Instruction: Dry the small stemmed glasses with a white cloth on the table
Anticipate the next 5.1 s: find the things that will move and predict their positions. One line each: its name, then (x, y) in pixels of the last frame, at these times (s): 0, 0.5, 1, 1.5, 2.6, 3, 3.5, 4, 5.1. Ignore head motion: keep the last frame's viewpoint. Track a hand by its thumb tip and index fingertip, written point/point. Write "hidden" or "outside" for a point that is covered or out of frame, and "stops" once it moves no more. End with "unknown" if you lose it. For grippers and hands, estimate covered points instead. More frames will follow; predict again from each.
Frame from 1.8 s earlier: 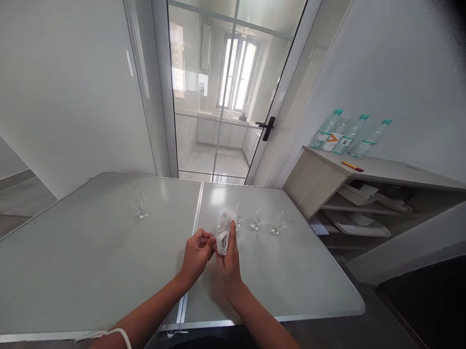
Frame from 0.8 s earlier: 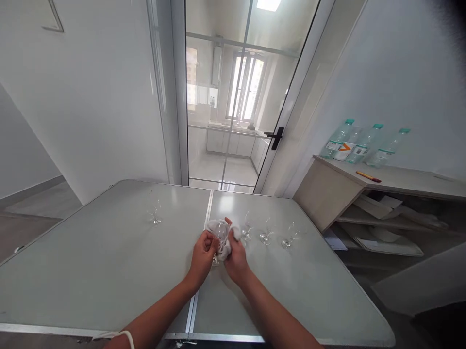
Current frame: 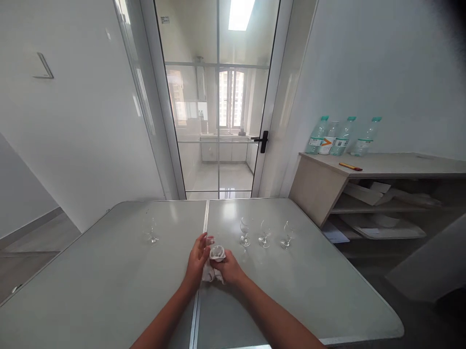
white cloth: (213, 268) (213, 265) (212, 262) hidden (222, 257) (214, 278) (212, 280) (216, 280) (269, 275)
small stemmed glass: (214, 251) (208, 248) (207, 251) (204, 254) (206, 252) (197, 247) (209, 249) (214, 250) (270, 251)
left hand: (209, 246)/(208, 236) (208, 245)/(205, 235) (205, 246)/(204, 236) (204, 257)/(199, 238) (211, 263)/(203, 242) (205, 249)/(193, 236) (216, 253)/(207, 236) (222, 255)/(214, 236) (208, 246)/(211, 242)

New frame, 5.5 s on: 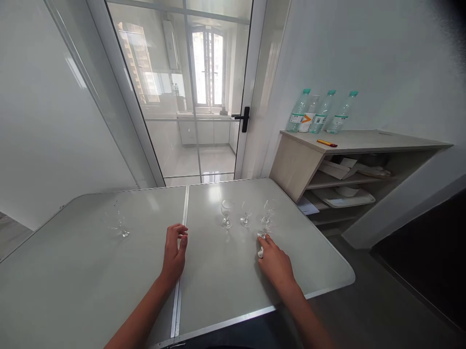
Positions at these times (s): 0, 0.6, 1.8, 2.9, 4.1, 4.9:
white cloth: (261, 248) (260, 267) (199, 241) (200, 241) (208, 273) (206, 274)
small stemmed glass: (122, 226) (122, 226) (188, 244) (193, 244) (197, 277) (198, 282)
left hand: (185, 235)/(189, 231) (176, 231)/(176, 228) (195, 244)/(191, 230) (194, 248)/(196, 234) (209, 291)/(207, 286) (210, 298)/(208, 292)
right hand: (267, 258)/(260, 238) (260, 269)/(253, 253) (207, 244)/(200, 238) (203, 249)/(200, 233) (218, 283)/(200, 262) (220, 281)/(203, 285)

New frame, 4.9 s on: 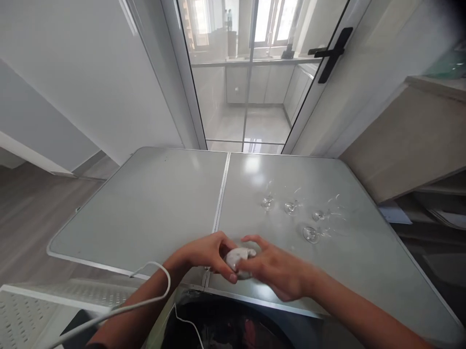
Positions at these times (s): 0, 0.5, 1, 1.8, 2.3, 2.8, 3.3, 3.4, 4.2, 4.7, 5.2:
white cloth: (240, 259) (248, 239) (240, 255) (242, 220) (239, 232) (245, 245) (232, 234) (234, 242) (236, 245) (235, 252) (246, 247)
small stemmed glass: (230, 260) (240, 241) (233, 256) (235, 238) (234, 245) (232, 251) (231, 244) (231, 242) (229, 231) (232, 234) (233, 236)
left hand: (240, 283)/(238, 271) (239, 250)/(241, 228) (228, 267)/(237, 247) (237, 241)/(235, 229) (231, 252)/(230, 246) (231, 261)/(220, 257) (231, 255)/(237, 240) (229, 255)/(236, 237) (230, 240)/(225, 222) (227, 241)/(225, 244) (239, 247)/(237, 228)
right hand: (255, 272)/(235, 270) (264, 234)/(261, 226) (248, 262)/(234, 247) (253, 230)/(253, 233) (239, 260)/(230, 237) (255, 232)/(247, 233) (233, 258)/(222, 243) (235, 251)/(229, 237) (234, 245)/(235, 227) (234, 242)/(232, 232) (241, 250)/(242, 232)

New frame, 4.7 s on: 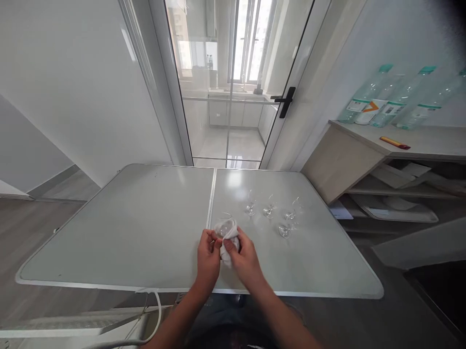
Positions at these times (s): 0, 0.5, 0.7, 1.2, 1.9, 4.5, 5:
white cloth: (229, 242) (237, 238) (236, 247) (228, 241) (241, 246) (288, 252) (288, 252)
small stemmed glass: (225, 232) (225, 235) (240, 237) (220, 230) (230, 247) (250, 215) (175, 219)
left hand: (222, 237)/(220, 242) (231, 243)/(228, 229) (233, 247)/(227, 225) (225, 231)/(217, 219) (239, 258)/(225, 231) unknown
right hand: (228, 236)/(225, 231) (233, 243)/(233, 231) (236, 244)/(234, 236) (229, 247)/(225, 244) (228, 242)/(227, 243) (252, 207)/(252, 213) (175, 200)/(176, 202)

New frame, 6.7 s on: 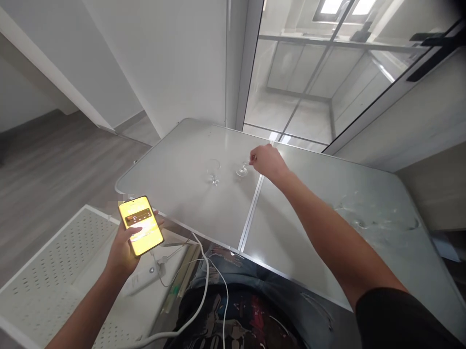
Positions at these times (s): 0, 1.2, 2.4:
small stemmed glass: (244, 169) (228, 164) (228, 164)
small stemmed glass: (336, 204) (336, 204) (266, 189)
black smartphone: (141, 225) (151, 226) (146, 229)
left hand: (146, 226)/(142, 209) (158, 220)/(159, 209) (134, 216)/(151, 211)
right hand: (254, 163)/(252, 164) (357, 204)/(363, 199) (279, 182)/(281, 190)

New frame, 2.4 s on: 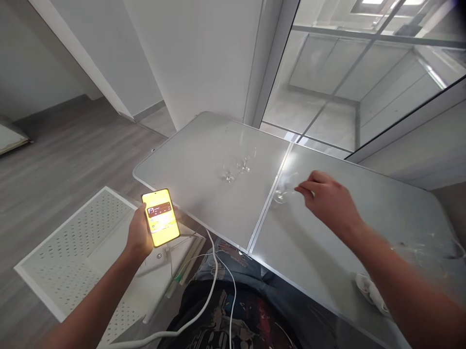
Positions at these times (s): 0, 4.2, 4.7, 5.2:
white cloth: (370, 292) (370, 292) (370, 292) (382, 289)
black smartphone: (161, 217) (130, 244) (130, 244) hidden
right hand: (301, 186)/(301, 195) (313, 151)/(297, 142) (427, 307)/(426, 298) (385, 287)/(381, 280)

